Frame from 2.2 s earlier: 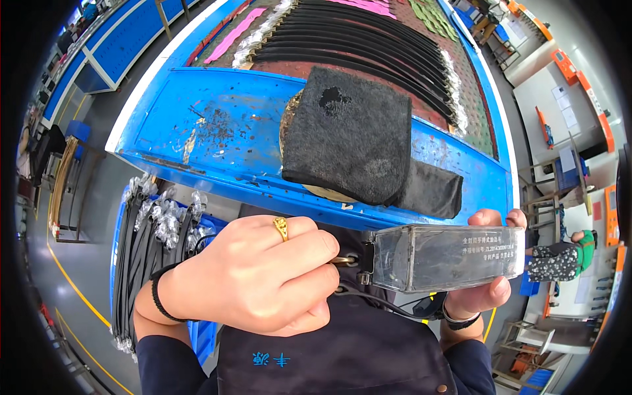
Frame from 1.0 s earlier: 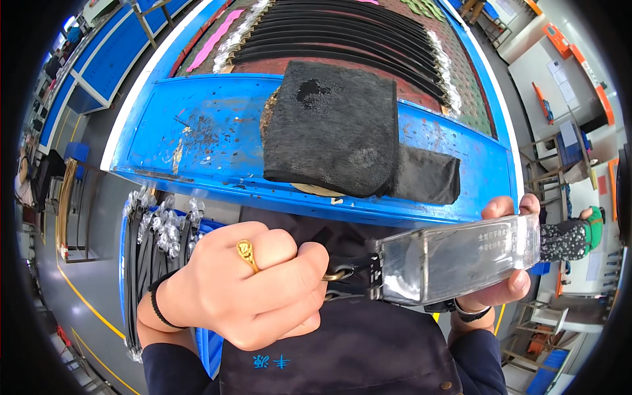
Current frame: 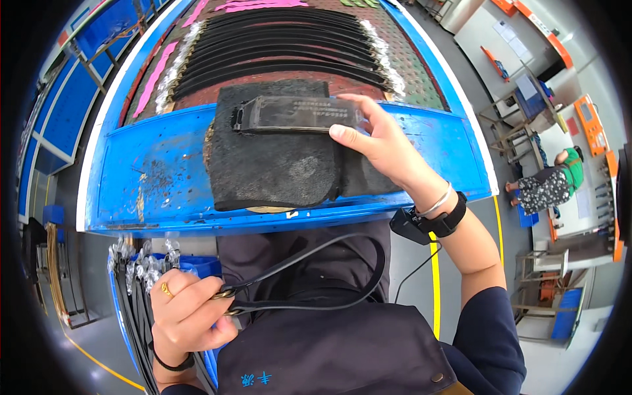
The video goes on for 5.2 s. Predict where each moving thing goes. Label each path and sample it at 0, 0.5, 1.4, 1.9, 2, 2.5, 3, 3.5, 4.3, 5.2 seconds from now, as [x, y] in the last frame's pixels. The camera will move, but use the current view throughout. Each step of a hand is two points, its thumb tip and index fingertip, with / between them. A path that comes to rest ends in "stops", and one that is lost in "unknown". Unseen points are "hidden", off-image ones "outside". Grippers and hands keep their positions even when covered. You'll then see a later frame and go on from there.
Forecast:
clear plastic edge paint applicator: [301, 115] [295, 119] [295, 119] [295, 119] [295, 119] [295, 119] [295, 119] [295, 119] [295, 119] [482, 169]
black leather strap with brass clasps: [380, 262] [404, 212] [399, 207] [403, 268] [404, 279] [409, 323] [402, 259] [387, 256] outside [358, 68]
left hand: [220, 311]/[225, 299] [280, 287]/[284, 276] [300, 297]/[300, 284] [255, 303]/[273, 291] [250, 304]/[269, 291] [253, 308]/[275, 295] [263, 304]/[273, 296] [273, 309]/[274, 303] [136, 262]/[152, 246] [216, 242]/[214, 216]
right hand: [334, 130]/[337, 101] [415, 188]/[405, 178] [355, 330]/[333, 275] [399, 175]/[395, 161] [401, 183]/[397, 171] [374, 321]/[343, 281] [401, 231]/[376, 206] [384, 314]/[342, 275] [396, 174]/[398, 146] [552, 191]/[523, 124]

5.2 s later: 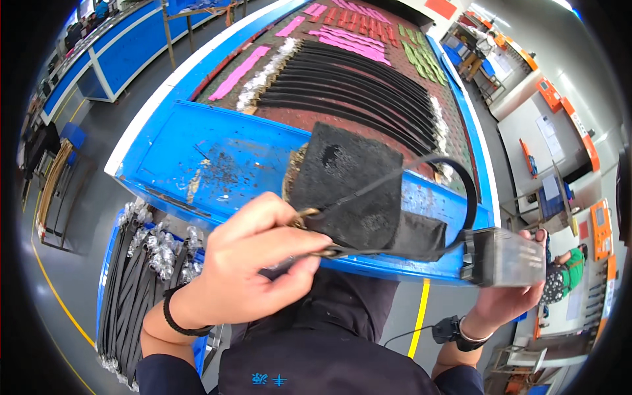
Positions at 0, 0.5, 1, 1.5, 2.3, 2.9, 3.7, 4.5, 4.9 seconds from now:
clear plastic edge paint applicator: [504, 258] [452, 280] [458, 284] [464, 281] [381, 178] [376, 181] stops
black leather strap with brass clasps: [466, 178] [460, 212] [454, 208] [472, 209] [344, 78] [440, 89] [464, 109] [467, 207] [467, 204]
left hand: [304, 259]/[321, 239] [342, 287]/[361, 270] [338, 288]/[356, 272] [339, 295]/[361, 279] [205, 226]/[202, 229] [330, 285]/[334, 277] [335, 296]/[347, 304] [352, 312]/[347, 300] [350, 318]/[344, 309]
right hand: [545, 282]/[538, 230] [506, 299]/[507, 237] [511, 304]/[513, 244] [521, 284]/[509, 233] [402, 197]/[417, 169] [400, 318]/[394, 296] [361, 342]/[361, 308] [409, 328]/[404, 307] [447, 341]/[442, 319]

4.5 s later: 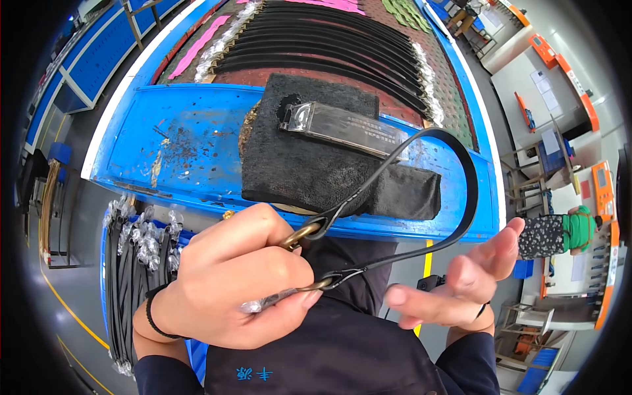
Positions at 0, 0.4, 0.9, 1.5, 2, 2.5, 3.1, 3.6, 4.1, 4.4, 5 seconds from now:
clear plastic edge paint applicator: [348, 129] [348, 129] [348, 129] [348, 129] [348, 129] [348, 129] [348, 129] [348, 129] [350, 131] [455, 161] [424, 278]
black leather strap with brass clasps: [459, 148] [458, 143] [446, 104] [463, 128] [471, 121] [541, 194] [489, 223] [442, 237] [398, 287] [405, 287] [410, 341]
left hand: [313, 297]/[300, 284] [309, 305]/[296, 296] [307, 283]/[301, 274] [319, 304]/[319, 291] [302, 283]/[301, 277] [333, 235]/[332, 252] [321, 302]/[317, 260] [265, 294]/[265, 286] [223, 302]/[227, 295] [253, 299]/[262, 298] [292, 300]/[308, 299]
right hand: [395, 311]/[384, 288] [442, 331]/[434, 304] [448, 259]/[435, 241] [417, 303]/[393, 237] [420, 216]/[421, 198] [431, 261]/[449, 240] [404, 264]/[403, 238] [359, 305]/[351, 269] [385, 166]/[399, 124] [521, 193]/[500, 148] [485, 299]/[492, 218]

